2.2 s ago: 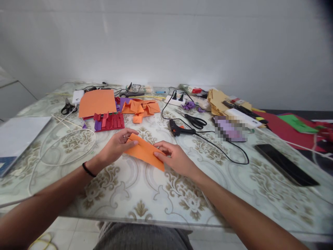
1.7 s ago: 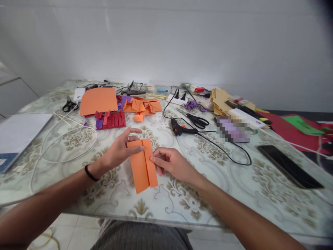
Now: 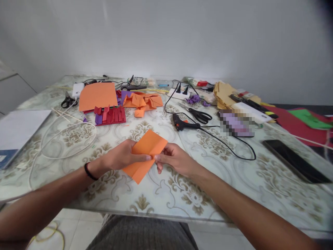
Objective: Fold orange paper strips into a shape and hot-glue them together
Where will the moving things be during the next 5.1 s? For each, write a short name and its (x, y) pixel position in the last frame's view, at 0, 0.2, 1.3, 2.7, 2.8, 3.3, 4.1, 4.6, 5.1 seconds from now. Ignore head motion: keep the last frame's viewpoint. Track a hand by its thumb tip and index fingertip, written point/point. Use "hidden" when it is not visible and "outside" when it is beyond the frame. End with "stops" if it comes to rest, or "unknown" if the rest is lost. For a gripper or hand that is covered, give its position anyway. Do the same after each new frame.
right hand: (153, 158)/(153, 156) (153, 156)/(152, 155) (157, 149)/(157, 155) (154, 147)/(159, 156) (154, 147)/(159, 156) (155, 147)/(159, 154) (161, 142)/(165, 150) (162, 142)/(166, 151) (160, 140)/(164, 151)

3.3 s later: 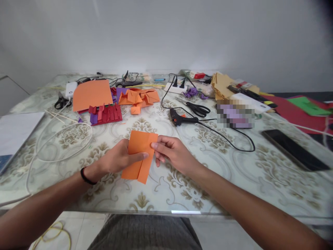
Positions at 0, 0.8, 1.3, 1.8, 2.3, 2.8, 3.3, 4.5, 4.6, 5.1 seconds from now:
folded orange paper strip: (140, 156) (142, 155) (142, 158) (141, 157) (140, 160) (140, 158) (141, 158) (148, 164) (148, 164) (146, 158)
left hand: (149, 155)/(152, 156) (150, 154)/(148, 157) (150, 158)/(148, 158) (150, 158)/(147, 159) (150, 159)/(153, 160) (149, 157)/(148, 159) (150, 157)/(150, 158) (144, 151)/(137, 157) (143, 151)/(139, 156) (143, 147)/(141, 150)
right hand: (150, 146)/(155, 152) (156, 140)/(161, 148) (158, 140)/(163, 148) (156, 138)/(161, 148) (154, 141)/(159, 153) (149, 148)/(158, 154) (148, 151)/(158, 156) (149, 155)/(152, 160) (149, 155)/(152, 160) (151, 150)/(155, 159)

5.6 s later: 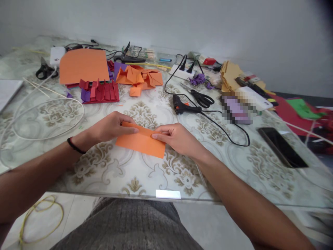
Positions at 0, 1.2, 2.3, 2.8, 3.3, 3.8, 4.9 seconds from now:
folded orange paper strip: (142, 140) (144, 136) (142, 136) (139, 142) (138, 147) (140, 148) (143, 144)
left hand: (138, 131)/(135, 133) (139, 125)/(144, 122) (137, 125)/(138, 124) (139, 132)/(127, 140) unknown
right hand: (151, 135)/(151, 140) (156, 126)/(155, 133) (158, 124)/(156, 121) (152, 131)/(149, 127) (148, 133)/(146, 138) (150, 134)/(147, 137) (149, 134)/(148, 140)

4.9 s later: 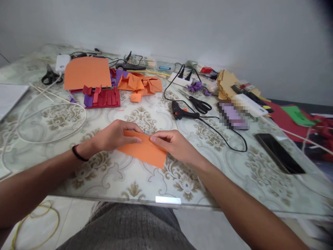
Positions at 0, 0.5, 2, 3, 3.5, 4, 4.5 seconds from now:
folded orange paper strip: (143, 149) (138, 147) (139, 168) (145, 167) (144, 157) (137, 142) (125, 118)
left hand: (142, 141)/(143, 137) (141, 137)/(139, 124) (146, 146)/(132, 150) (148, 142)/(140, 149) (142, 129)/(136, 138) (132, 114)/(126, 125) (115, 99)/(114, 107)
right hand: (149, 139)/(148, 145) (146, 148)/(150, 152) (146, 150)/(156, 154) (148, 143)/(151, 144) (149, 142)/(153, 144) (149, 141)/(155, 142) (158, 136)/(162, 138)

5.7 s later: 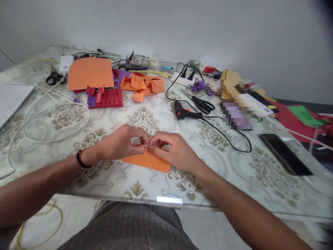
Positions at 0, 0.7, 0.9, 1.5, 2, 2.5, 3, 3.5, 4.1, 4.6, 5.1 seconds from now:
folded orange paper strip: (147, 158) (147, 156) (143, 146) (146, 132) (149, 138) (151, 137) (149, 129) (148, 135) (147, 138) (147, 141) (145, 148)
left hand: (143, 145)/(145, 148) (146, 143)/(143, 148) (144, 134)/(139, 140) (141, 130)/(133, 134) (145, 136)/(141, 136) (147, 140)/(150, 141) (149, 138)/(142, 132) (150, 138)/(144, 125) (154, 140)/(151, 148) (153, 139)/(149, 144) (152, 139)/(150, 144)
right hand: (151, 147)/(151, 150) (149, 143)/(152, 145) (156, 136)/(158, 139) (171, 125)/(162, 118) (159, 147)/(155, 142) (158, 137)/(160, 142) (154, 136)/(156, 124) (151, 138)/(151, 139) (150, 138)/(151, 143) (149, 139)/(154, 146) (150, 139)/(156, 147)

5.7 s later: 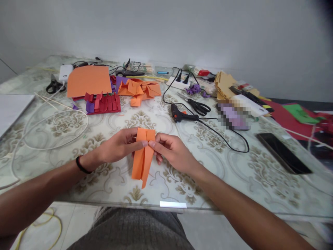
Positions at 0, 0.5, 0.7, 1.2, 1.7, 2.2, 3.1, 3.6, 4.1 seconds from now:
folded orange paper strip: (144, 156) (144, 161) (145, 162) (143, 151) (142, 145) (141, 144) (138, 129) stops
left hand: (149, 143)/(149, 146) (149, 145)/(146, 149) (150, 146)/(147, 150) (148, 147)/(149, 150) (147, 141)/(146, 145) (148, 144)/(142, 149) (148, 145)/(144, 151) stops
right hand: (148, 143)/(157, 151) (148, 143)/(159, 152) (148, 143)/(160, 152) (147, 144)/(155, 150) (144, 146)/(153, 154) (143, 149)/(153, 155) (144, 146)/(152, 154) (143, 151)/(152, 155) (144, 150)/(152, 154)

